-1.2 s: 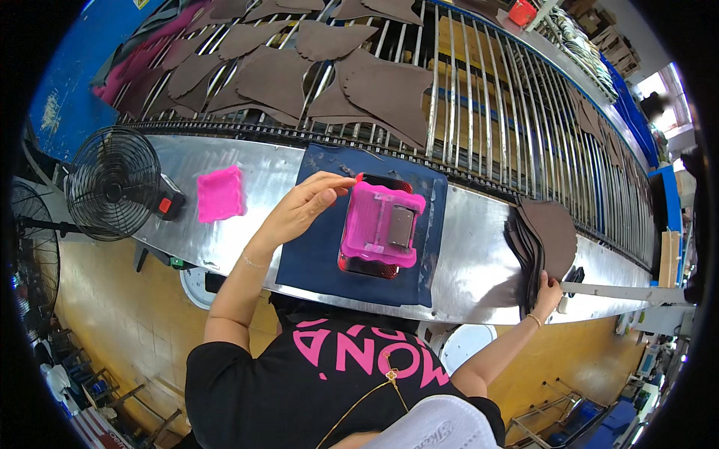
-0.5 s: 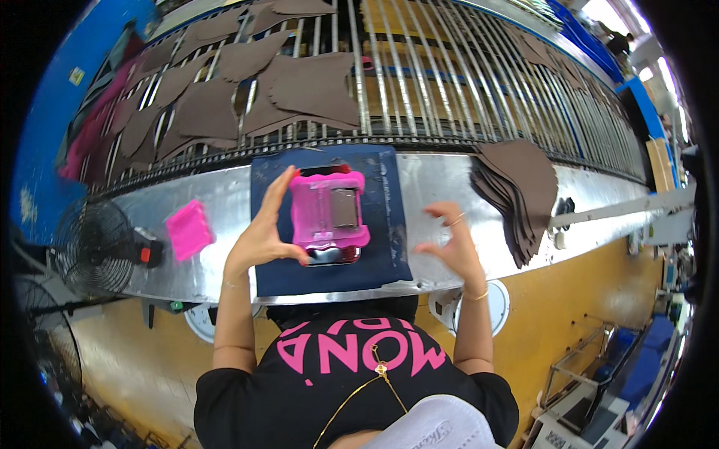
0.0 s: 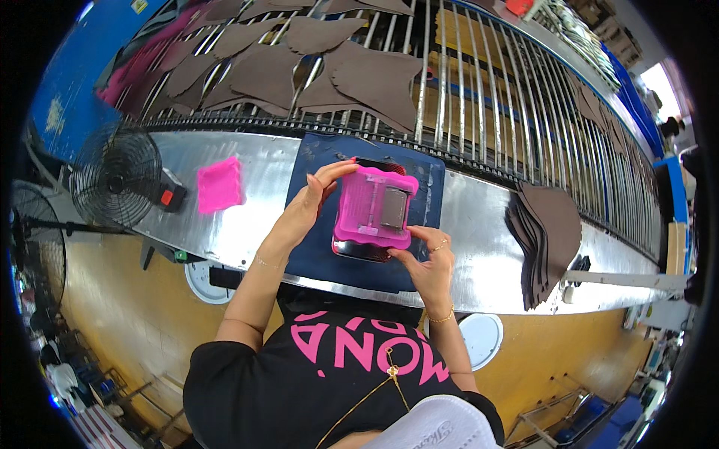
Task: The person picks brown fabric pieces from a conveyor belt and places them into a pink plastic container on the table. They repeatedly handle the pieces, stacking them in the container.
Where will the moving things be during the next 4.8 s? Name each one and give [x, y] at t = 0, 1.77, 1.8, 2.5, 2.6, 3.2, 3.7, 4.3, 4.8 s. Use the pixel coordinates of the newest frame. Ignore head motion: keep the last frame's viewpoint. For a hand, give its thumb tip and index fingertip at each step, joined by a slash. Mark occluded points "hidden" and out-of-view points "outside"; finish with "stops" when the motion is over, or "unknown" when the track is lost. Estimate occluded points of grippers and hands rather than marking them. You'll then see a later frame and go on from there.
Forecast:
pink plastic container with roller: [375, 208] [379, 212] [379, 212] [401, 212] [403, 212] [411, 212] [408, 213] [379, 204] [375, 208]
left hand: [313, 177]/[358, 169] [335, 161]/[383, 162] [334, 161]/[383, 161] [382, 168]/[407, 137] [379, 163]/[400, 123] [388, 163]/[402, 119] [383, 162]/[398, 118] [316, 153]/[336, 126] [360, 190]/[339, 123]
right hand: [394, 250]/[409, 229] [402, 249]/[418, 229] [402, 249]/[419, 229] [409, 245]/[424, 227] [410, 246]/[425, 226] [413, 247]/[425, 227] [411, 247]/[423, 229] [397, 249]/[415, 227] [541, 253]/[553, 251]

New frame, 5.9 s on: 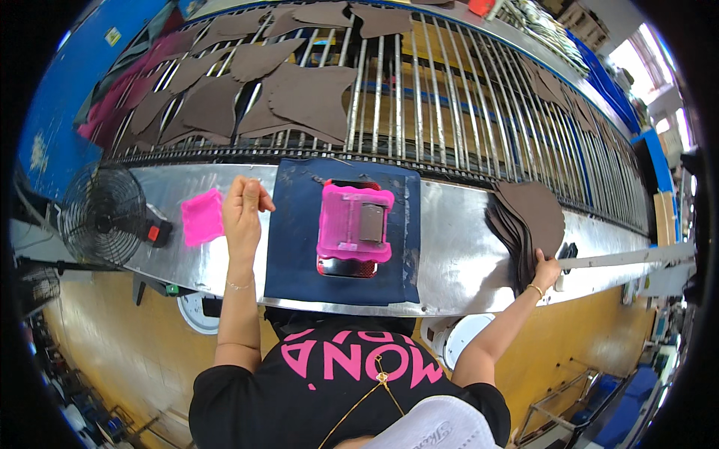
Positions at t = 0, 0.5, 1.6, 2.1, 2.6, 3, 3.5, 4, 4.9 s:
brown fabric piece: [535, 214] [536, 214] [322, 130] [413, 222] [501, 139] [390, 106] [382, 118] stops
brown fabric piece: hidden hidden [537, 213] [537, 213] [537, 213] [537, 213] [537, 213] [538, 201] [330, 114]
left hand: [251, 181]/[263, 192] [262, 180]/[270, 180] [202, 180]/[204, 175] [324, 207]/[320, 202] [389, 154]/[390, 118] [242, 179]/[250, 160] [269, 176]/[267, 155] [290, 171]/[288, 145] [213, 164]/[212, 155]
right hand: [538, 251]/[550, 259] [541, 248]/[552, 260] [377, 213]/[377, 205] [454, 243]/[457, 236] [541, 201]/[543, 191] [436, 131]/[437, 126] [537, 236]/[552, 245] [556, 233]/[560, 228] [384, 206]/[390, 199]

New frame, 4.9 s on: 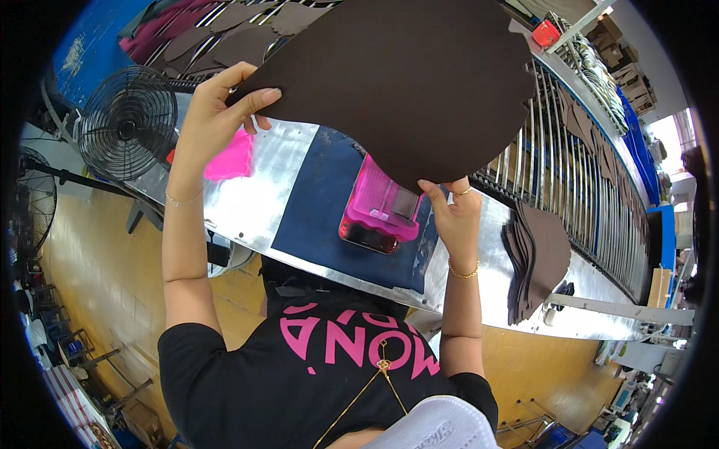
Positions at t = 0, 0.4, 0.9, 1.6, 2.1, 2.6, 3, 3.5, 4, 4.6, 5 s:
brown fabric piece: [399, 84] [405, 159] [543, 237] [529, 95] [432, 98] [422, 95] stops
brown fabric piece: [546, 245] [546, 245] [546, 245] [546, 245] [546, 245] [546, 245] [550, 246] [587, 204] [452, 82] [449, 189] [535, 239]
left hand: [274, 91]/[274, 84] [314, 145]/[311, 139] [440, 209]/[444, 194] [501, 43]/[496, 35] [408, 82]/[407, 81] [394, 75]/[384, 59] [358, 78]/[351, 62] [411, 109]/[410, 86] [309, 63]/[313, 64] [347, 157]/[346, 155] [439, 204]/[432, 193]
right hand: [421, 187]/[429, 182] [457, 216]/[457, 210] [553, 286]/[552, 284] [591, 235]/[596, 228] [551, 302]/[553, 301] [529, 283]/[540, 292] [531, 277]/[544, 292] [578, 254]/[579, 255] [442, 185]/[450, 184] [464, 233]/[467, 225] [523, 285]/[527, 289]

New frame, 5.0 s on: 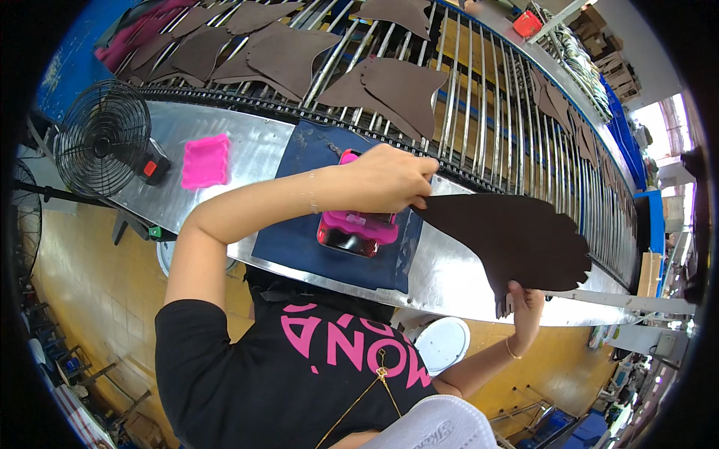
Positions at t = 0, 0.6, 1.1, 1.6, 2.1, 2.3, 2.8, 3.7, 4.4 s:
pink plastic container with roller: [359, 221] [359, 221] [368, 201] [369, 199] [363, 203] [364, 209] stops
brown fabric piece: [520, 238] [463, 82] [373, 73] stops
brown fabric piece: [534, 238] [534, 238] [534, 238] [534, 238] [534, 238] [537, 238] [551, 214] [373, 102] [527, 231]
left hand: [420, 204]/[413, 194] [340, 235]/[356, 128] [341, 244]/[348, 158] [336, 240]/[354, 152] [325, 239]/[340, 150] [324, 246]/[331, 141] [320, 214]/[298, 98] [235, 128]/[239, 120] [409, 222]/[425, 202]
right hand: [510, 281]/[513, 284] [494, 131]/[501, 127] [390, 98]/[411, 96] [487, 162]/[486, 165] [519, 272]/[529, 281] [520, 272]/[530, 285] [546, 259]/[550, 257] [398, 205]/[402, 198] [545, 291]/[546, 286]

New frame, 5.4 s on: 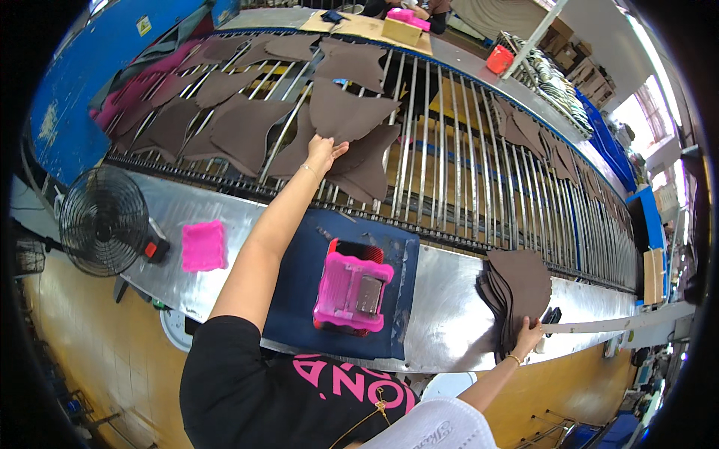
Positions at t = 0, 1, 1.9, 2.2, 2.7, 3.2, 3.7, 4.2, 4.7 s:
brown fabric piece: [346, 114] [326, 127] stops
brown fabric piece: [525, 281] [518, 277] [521, 282] [543, 239] [388, 184] [366, 262] [509, 318] [479, 263] [298, 82]
left hand: [332, 138]/[331, 131] [310, 172]/[313, 169] [331, 201]/[335, 197] [361, 191]/[362, 170] [240, 199]/[245, 196] [268, 252]/[268, 250] [400, 298]/[415, 277] [449, 235]/[447, 225] [268, 117]/[259, 114]
right hand: [526, 318]/[537, 319] [517, 304]/[528, 317] [522, 300]/[532, 306] [557, 277]/[562, 270] [404, 280]/[409, 268] [423, 298]/[422, 290] [540, 333]/[537, 329] [563, 288]/[573, 271] [528, 297]/[533, 290]

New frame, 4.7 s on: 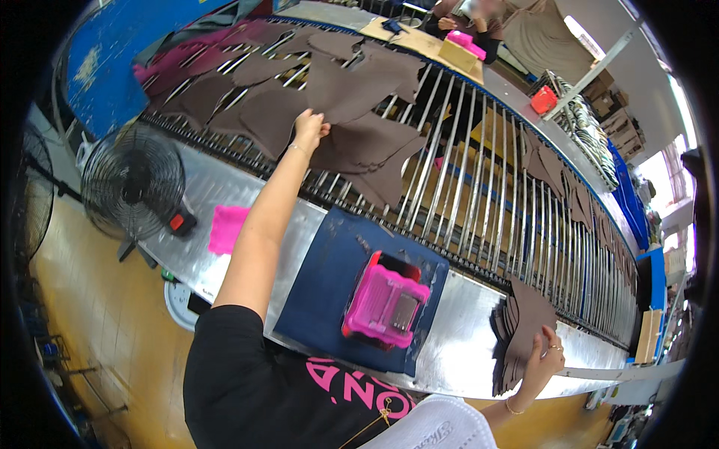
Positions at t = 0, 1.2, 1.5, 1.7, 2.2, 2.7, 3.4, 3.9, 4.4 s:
brown fabric piece: [357, 86] [376, 140] stops
brown fabric piece: [531, 317] [531, 326] [545, 312] [556, 269] [397, 214] [460, 305] [518, 239] [456, 208] [466, 222]
left hand: [323, 115]/[312, 109] [315, 170]/[319, 165] [315, 189]/[320, 180] [377, 218]/[380, 192] [285, 204]/[280, 199] [357, 271]/[357, 268] [396, 261]/[403, 229] [356, 313]/[359, 244] [365, 341]/[387, 258]
right hand: [540, 336]/[545, 330] [515, 344]/[523, 359] [542, 338]/[546, 338] [548, 319]/[547, 318] [413, 300]/[417, 292] [457, 332]/[462, 326] [523, 296]/[525, 288] [489, 234]/[500, 228] [416, 321]/[416, 316]

